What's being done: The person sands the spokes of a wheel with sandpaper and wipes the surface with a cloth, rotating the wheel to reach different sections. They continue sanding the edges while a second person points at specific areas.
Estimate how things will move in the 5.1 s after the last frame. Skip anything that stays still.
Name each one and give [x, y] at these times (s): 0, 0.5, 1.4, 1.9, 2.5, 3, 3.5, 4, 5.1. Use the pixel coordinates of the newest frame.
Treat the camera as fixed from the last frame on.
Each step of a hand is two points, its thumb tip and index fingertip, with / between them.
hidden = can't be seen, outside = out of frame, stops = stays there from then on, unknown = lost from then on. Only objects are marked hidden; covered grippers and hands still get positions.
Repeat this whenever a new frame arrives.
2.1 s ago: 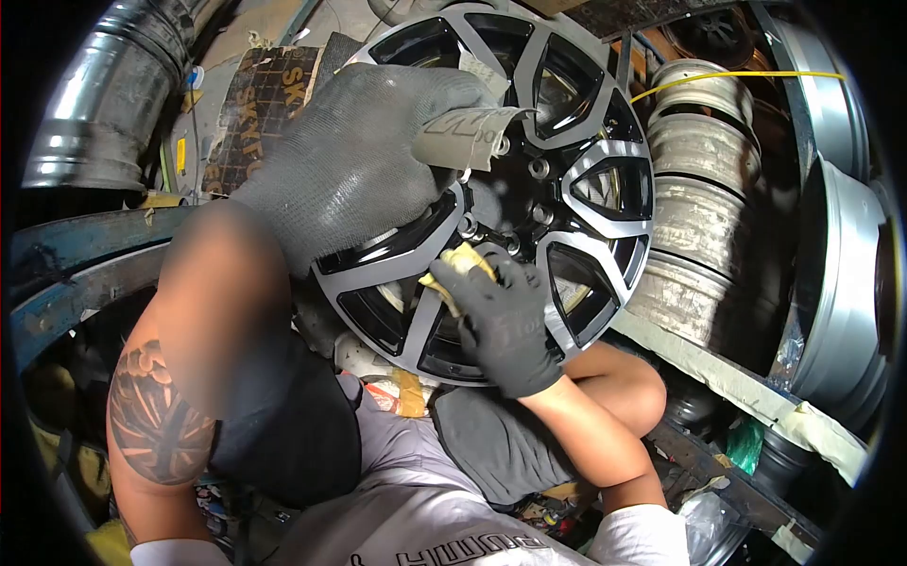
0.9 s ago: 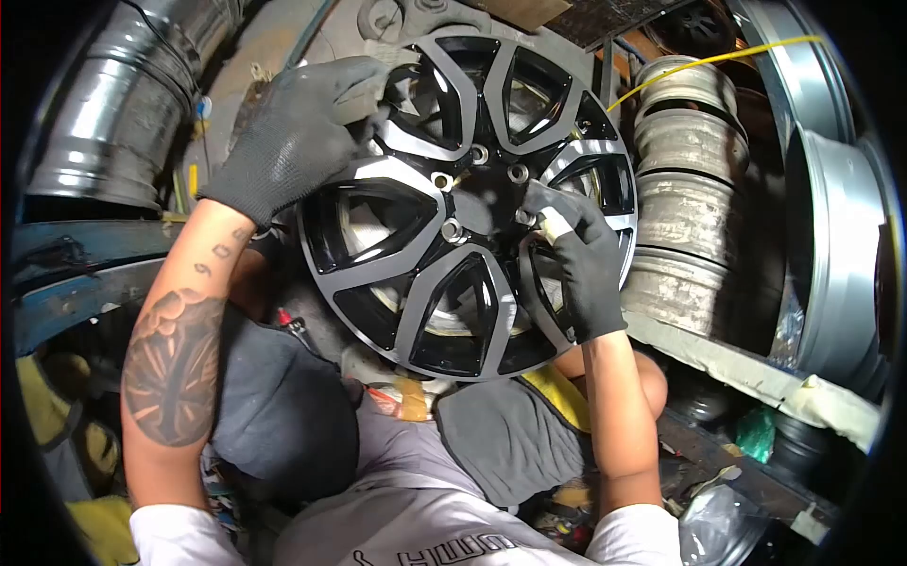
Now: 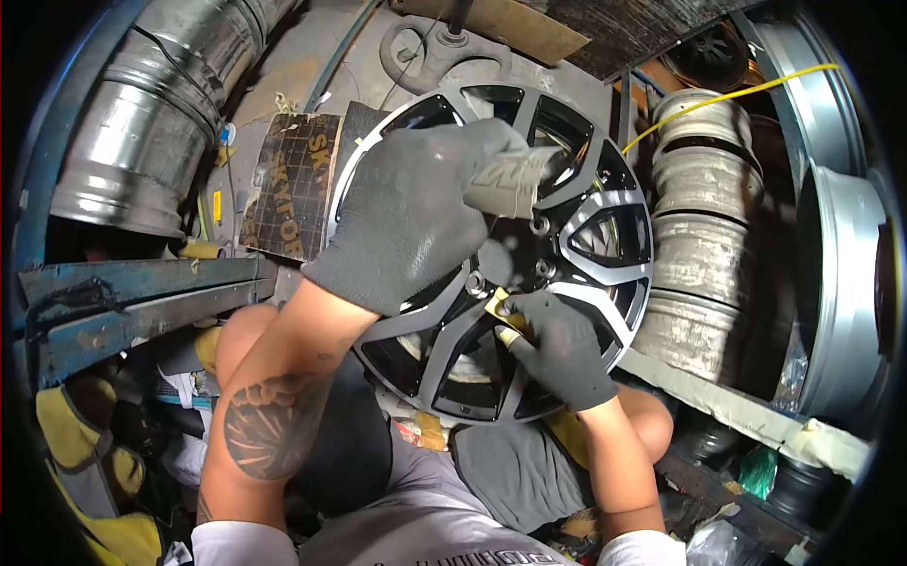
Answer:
black and silver alloy wheel: [499, 255] [499, 255] [491, 249] [493, 261] [485, 262] [494, 266] [511, 281] [515, 275] [463, 271]
yellow-backed sandpaper piece: [505, 308] [467, 307] [435, 339] [428, 355] [442, 329] [467, 286] [440, 281] [387, 293] [429, 323]
bunch of grey sandpaper sheets: [510, 183] [526, 90] hidden hidden hidden hidden hidden hidden hidden
left hand: [464, 188]/[511, 145] [477, 106]/[500, 66] [411, 91]/[421, 81] [313, 111]/[310, 107] [361, 117]/[369, 114] [368, 115]/[377, 94] [416, 139]/[417, 118] [445, 127]/[451, 105] [372, 111]/[387, 98]
right hand: [504, 334]/[508, 305] [477, 330]/[464, 302] [455, 367]/[438, 329] [447, 386]/[427, 350] [453, 356]/[468, 343] [456, 327]/[479, 305] [440, 330]/[459, 294] [387, 342]/[409, 309] [436, 328]/[440, 304]

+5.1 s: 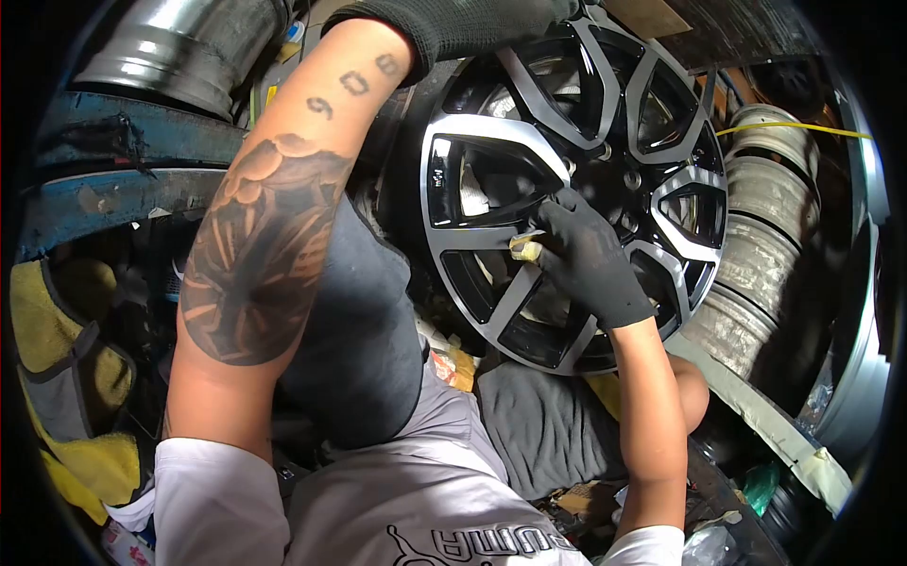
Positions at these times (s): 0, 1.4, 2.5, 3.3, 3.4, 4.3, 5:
black and silver alloy wheel: [595, 190] [598, 204] [649, 230] [630, 201] [636, 202] [622, 187] [640, 210]
yellow-backed sandpaper piece: [526, 243] [513, 242] [649, 191] [624, 15] [628, 14] [592, 8] [581, 23]
bunch of grey sandpaper sheets: hidden hidden [645, 93] outside outside outside outside
blue-grey sandpaper piece: hidden hidden [677, 153] [659, 200] [644, 206] [521, 251] hidden
left hand: outside outside [665, 108]/[671, 132] outside outside outside outside
right hand: [531, 251]/[544, 224] [517, 249]/[525, 217] [666, 202]/[659, 176] [666, 217]/[696, 177] [652, 224]/[661, 193] [530, 290]/[517, 248] [529, 293]/[520, 260]

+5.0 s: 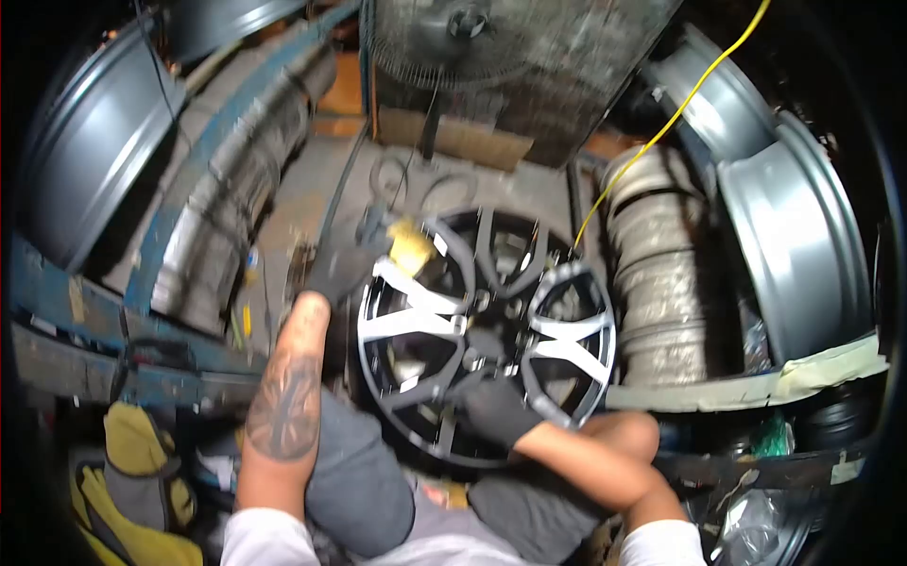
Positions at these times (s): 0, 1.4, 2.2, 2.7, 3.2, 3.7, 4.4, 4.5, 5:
yellow-backed sandpaper piece: [408, 246] [393, 256] [390, 247] [389, 257] [404, 258] [412, 268] [425, 290] stops
bunch of grey sandpaper sheets: [373, 224] [358, 224] [353, 225] [351, 231] [369, 231] [371, 243] [394, 268] stops
blue-grey sandpaper piece: hidden [431, 389] [419, 385] [473, 426] [458, 441] hidden hidden hidden hidden
left hand: [388, 240]/[380, 224] [370, 246]/[364, 235] [368, 242]/[364, 224] [365, 249]/[367, 233] [381, 248]/[384, 233] [389, 257]/[389, 238] [400, 276]/[404, 256] [403, 277]/[406, 257] [400, 277]/[400, 250]
right hand: [452, 413]/[439, 396] [445, 413]/[429, 386] [428, 404]/[417, 382] [480, 438]/[466, 421] [462, 458]/[451, 438] [454, 475]/[452, 469] [444, 491]/[447, 488] [443, 491]/[446, 489] [447, 500]/[437, 484]

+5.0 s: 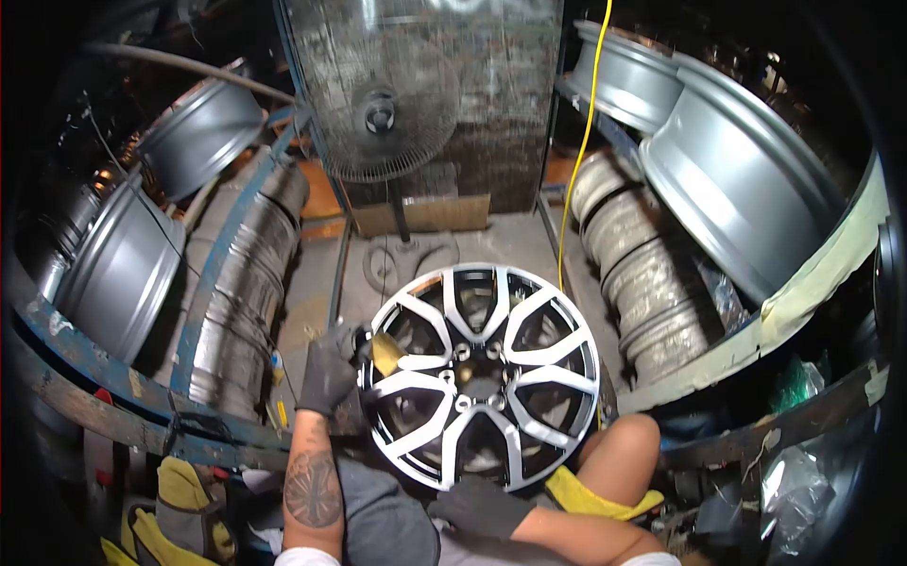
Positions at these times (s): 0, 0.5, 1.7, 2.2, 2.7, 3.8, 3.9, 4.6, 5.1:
yellow-backed sandpaper piece: [384, 352] [384, 353] [388, 356] [393, 359] [398, 361] [414, 371] [426, 384] [441, 479] [420, 485]
bunch of grey sandpaper sheets: [357, 341] [355, 340] [359, 343] [364, 345] [372, 348] [389, 354] [396, 365] [413, 479] [413, 482]
blue-grey sandpaper piece: hidden hidden hidden hidden hidden [436, 449] [445, 443] [460, 462] hidden
left hand: [363, 345]/[359, 325] [365, 345]/[363, 328] [371, 347]/[368, 331] [376, 347]/[372, 334] [383, 348]/[379, 335] [393, 367]/[398, 349] [406, 377]/[409, 359] [423, 478]/[418, 463] [437, 498]/[437, 478]
right hand: [446, 524]/[435, 512] [447, 517]/[438, 512] [450, 518]/[441, 515] [450, 517]/[445, 515] [448, 518]/[448, 516] [443, 476]/[445, 463] [449, 470]/[450, 454] [468, 482]/[477, 454] [463, 492]/[472, 474]

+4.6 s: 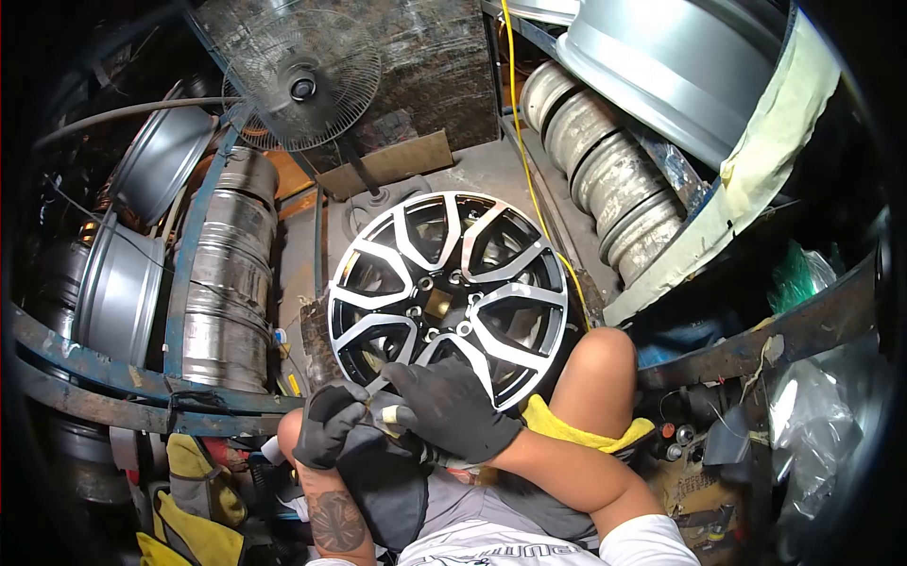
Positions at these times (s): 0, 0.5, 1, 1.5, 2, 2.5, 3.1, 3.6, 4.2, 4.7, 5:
yellow-backed sandpaper piece: [383, 410] [369, 419] [357, 426] hidden hidden hidden hidden hidden hidden hidden hidden
bunch of grey sandpaper sheets: [354, 412] [355, 415] [318, 417] [239, 470] hidden hidden hidden hidden hidden hidden hidden
left hand: [362, 410]/[359, 395] [380, 430]/[380, 410] [324, 419]/[327, 404] [250, 471]/[250, 451] [317, 510]/[312, 507] [289, 478]/[285, 475] [319, 495]/[298, 486] [350, 484]/[328, 471] [360, 477]/[337, 462] stops
right hand: [393, 409]/[395, 378] [390, 420]/[401, 401] [384, 436]/[376, 410] [416, 479]/[394, 455] [419, 478]/[396, 455] [436, 463]/[424, 443] [526, 379]/[517, 357] [570, 292]/[581, 281] [563, 308]/[573, 291] stops

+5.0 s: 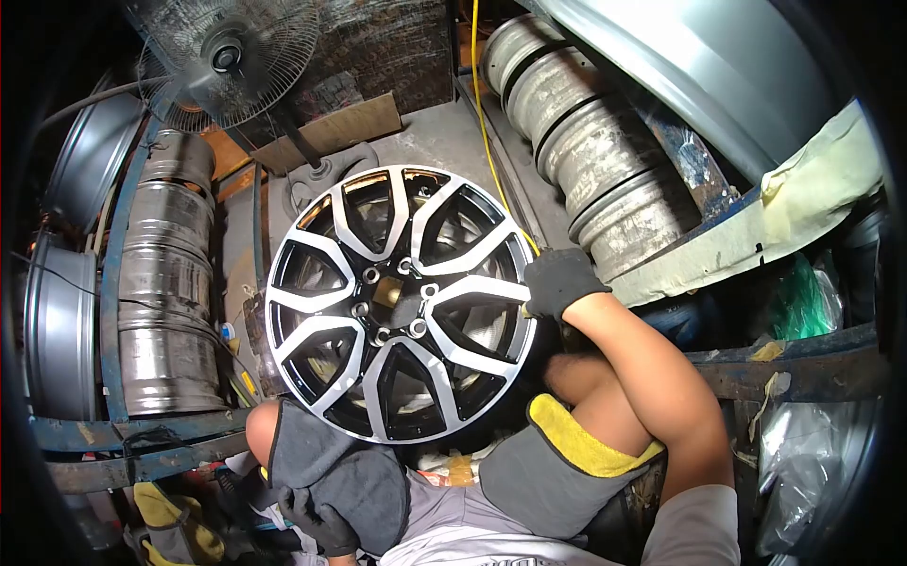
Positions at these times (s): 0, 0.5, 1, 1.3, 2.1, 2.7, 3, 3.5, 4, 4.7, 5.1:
right hand: [531, 310]/[541, 287] [534, 306]/[542, 287] [535, 306]/[543, 288] [530, 313]/[541, 289] [527, 316]/[540, 296] [519, 314]/[537, 297] [511, 317]/[536, 304] [511, 318]/[535, 304] [507, 321]/[533, 309] [506, 321]/[534, 313] [528, 308]/[546, 282]

